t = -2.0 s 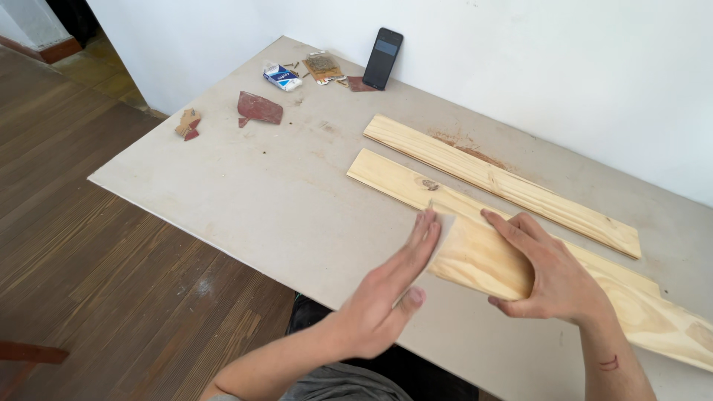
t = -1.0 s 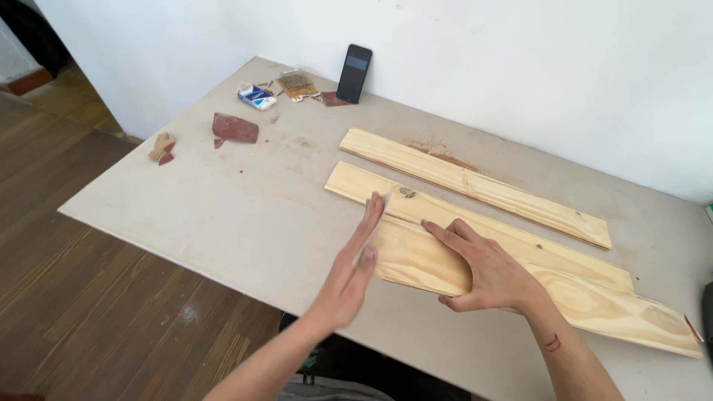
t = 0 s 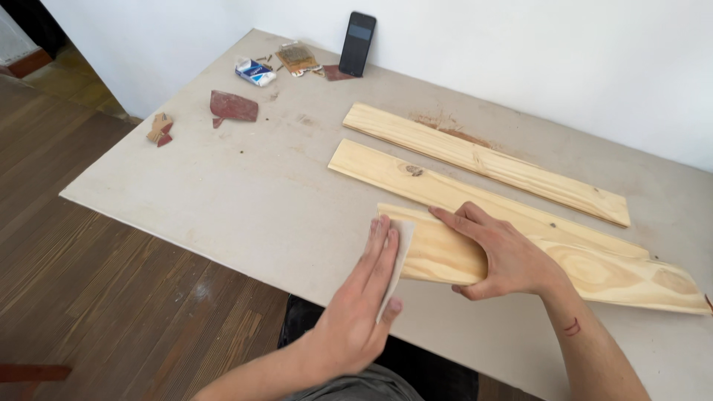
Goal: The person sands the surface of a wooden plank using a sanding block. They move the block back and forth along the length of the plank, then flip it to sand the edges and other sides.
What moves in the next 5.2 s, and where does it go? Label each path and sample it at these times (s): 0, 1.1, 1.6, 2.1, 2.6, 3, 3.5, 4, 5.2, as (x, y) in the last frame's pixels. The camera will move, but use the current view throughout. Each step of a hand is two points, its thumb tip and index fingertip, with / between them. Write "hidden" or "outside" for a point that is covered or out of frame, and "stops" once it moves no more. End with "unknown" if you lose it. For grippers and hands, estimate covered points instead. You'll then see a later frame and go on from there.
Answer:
pine plank with swirled grain: (546, 265) (542, 271) (534, 270) (535, 263) (523, 283) (516, 293) stops
pale sandpaper piece: (399, 254) (391, 254) (362, 248) (321, 240) (343, 218) (344, 210) (377, 263) (372, 240) (369, 232)
left hand: (402, 299)/(395, 234) (378, 287)/(384, 229) (355, 281)/(366, 222) (306, 261)/(320, 210) (336, 233)/(342, 197) (341, 222)/(347, 189) (375, 275)/(393, 245) (366, 268)/(385, 241) (360, 253)/(382, 234)
right hand: (457, 294)/(429, 210) (445, 291)/(423, 210) (435, 289)/(416, 208) (429, 258)/(412, 224) (410, 229)/(409, 227) (394, 275)/(405, 226) (399, 278)/(408, 226) stops

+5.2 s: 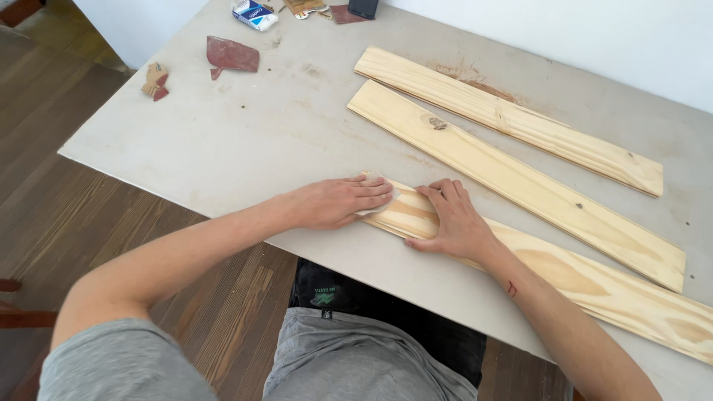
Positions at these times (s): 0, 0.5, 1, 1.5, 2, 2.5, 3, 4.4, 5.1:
pine plank with swirled grain: (535, 264) (532, 263) (542, 267) (543, 265) (544, 266) (543, 267) (544, 267) (530, 258) (519, 256)
pale sandpaper piece: (379, 196) (370, 194) (370, 195) (385, 201) (392, 201) (380, 203) (365, 201) (416, 232) (396, 208)
left hand: (369, 217)/(392, 198) (363, 214)/(385, 202) (362, 214)/(383, 202) (379, 218)/(399, 195) (386, 220)/(404, 192) (379, 225)/(392, 187) (362, 220)/(378, 186) (385, 197)/(389, 184) (360, 168)/(374, 173)
right hand: (407, 245)/(417, 191) (404, 244)/(418, 193) (404, 244)/(420, 193) (404, 243)/(419, 194) (403, 245)/(418, 195) (402, 244)/(418, 193) (403, 244)/(418, 193) (410, 232)/(411, 198) (398, 244)/(377, 221)

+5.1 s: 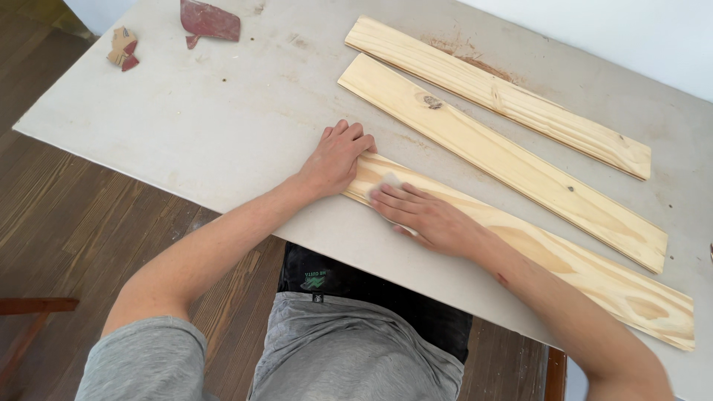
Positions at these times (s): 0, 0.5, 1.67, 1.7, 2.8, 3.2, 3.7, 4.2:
pine plank with swirled grain: (515, 241) (516, 240) (510, 240) (506, 241) (479, 234) (480, 233) (480, 237) (462, 226)
pale sandpaper piece: (392, 192) (384, 196) (405, 175) (407, 177) (428, 196) (454, 214) (406, 179) (418, 189)
left hand: (355, 149)/(369, 155) (351, 147)/(368, 154) (374, 162)/(372, 159) (371, 161)/(370, 158) (377, 171)/(380, 167) (371, 169)/(378, 165) (373, 165)/(376, 166) (361, 152)/(360, 153)
right hand: (394, 229)/(372, 205) (398, 226)/(367, 211) (398, 212)/(385, 181) (398, 213)/(384, 182) (426, 213)/(406, 193) (452, 238)/(430, 215) (399, 209)/(382, 187) (410, 219)/(393, 187)

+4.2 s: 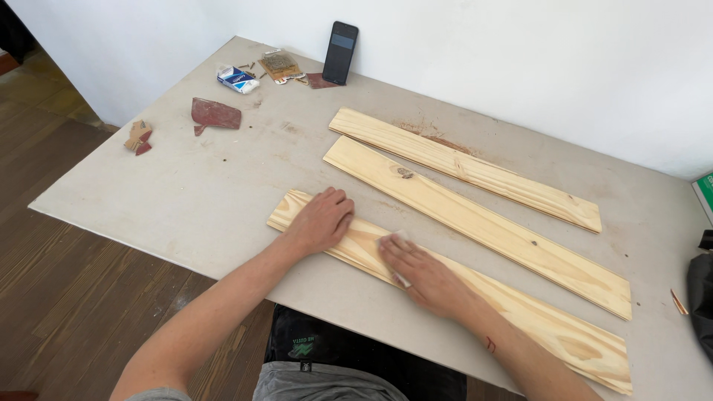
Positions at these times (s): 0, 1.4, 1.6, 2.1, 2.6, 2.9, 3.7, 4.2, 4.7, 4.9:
pale sandpaper piece: (400, 247) (387, 265) (427, 264) (422, 278) (401, 261) (442, 262) (385, 234) (439, 277) (437, 280) (449, 273)
left hand: (347, 217)/(346, 217) (350, 231)/(369, 223) (353, 232)/(371, 222) (357, 225)/(369, 226) (357, 226)/(367, 224) (364, 231)/(368, 226) (358, 228)/(364, 223) (359, 228)/(365, 224) (357, 225)/(364, 222) (364, 233)/(375, 227)
right hand: (395, 275)/(377, 247) (382, 290)/(374, 255) (418, 293)/(409, 255) (408, 311)/(399, 272) (391, 292)/(380, 256) (433, 283)/(427, 251) (377, 260)/(368, 232) (436, 298)/(422, 266) (410, 309)/(412, 270) (422, 278)/(442, 256)

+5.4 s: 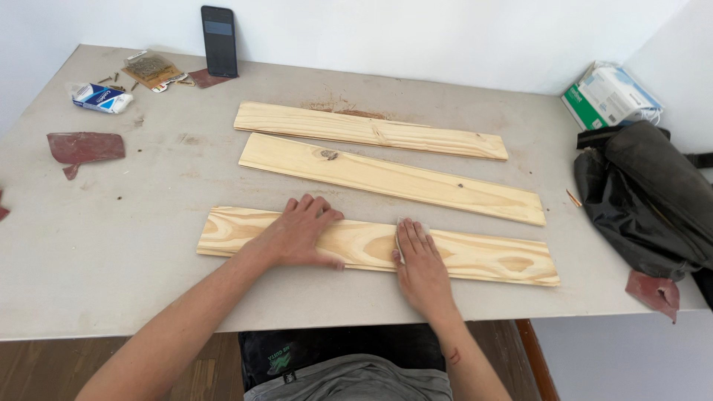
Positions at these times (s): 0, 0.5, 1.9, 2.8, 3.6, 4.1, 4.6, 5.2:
pine plank with swirled grain: (379, 246) (384, 248) (383, 250) (386, 251) (385, 250) (383, 252) (367, 253) (364, 249)
pale sandpaper piece: (405, 239) (427, 243) (367, 245) (408, 248) (416, 238) (440, 249) (379, 267) (412, 257)
left hand: (347, 251)/(336, 221) (346, 277)/(349, 220) (352, 277)/(348, 224) (343, 279)/(348, 225) (344, 276)/(348, 225) (342, 279)/(343, 228) (339, 281)/(342, 229) (351, 278)/(355, 225)
right hand: (391, 254)/(393, 227) (409, 258)/(410, 229) (359, 267)/(360, 239) (393, 270)/(385, 242) (404, 246)/(410, 222) (422, 265)/(418, 240) (372, 295)/(360, 266) (393, 284)/(384, 254)

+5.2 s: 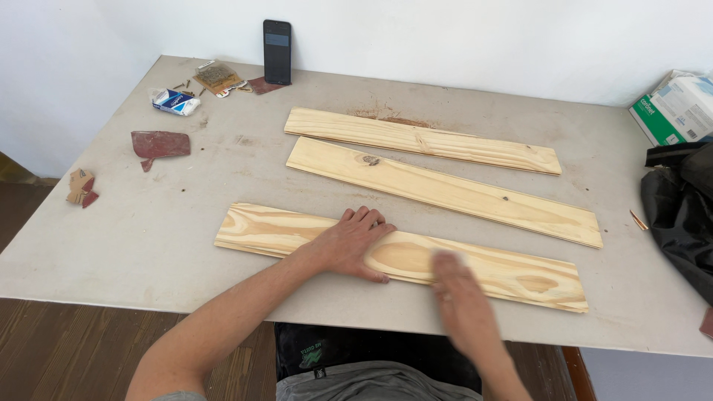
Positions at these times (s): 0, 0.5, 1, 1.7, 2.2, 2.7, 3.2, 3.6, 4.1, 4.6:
pine plank with swirled grain: (401, 255) (401, 258) (401, 257) (388, 257) (389, 257) (390, 258) (386, 257) (390, 255) (376, 258) (368, 257)
pale sandpaper piece: (450, 267) (406, 266) (401, 259) (402, 267) (414, 256) (408, 253) (428, 248) (474, 261) (435, 265) (419, 273)
left hand: (387, 283)/(393, 230) (384, 284)/(391, 232) (381, 290)/(389, 232) (368, 286)/(382, 234) (381, 288)/(384, 235) (382, 287)/(385, 235) (383, 287)/(386, 235) (385, 287)/(392, 236) (373, 289)/(384, 237) (378, 290)/(389, 235)
right hand: (429, 293)/(421, 262) (397, 292)/(389, 263) (385, 285)/(390, 252) (394, 294)/(389, 261) (403, 284)/(401, 252) (400, 277)/(399, 247) (417, 260)/(420, 236) (454, 278)/(457, 253) (421, 292)/(411, 263) (411, 301)/(404, 270)

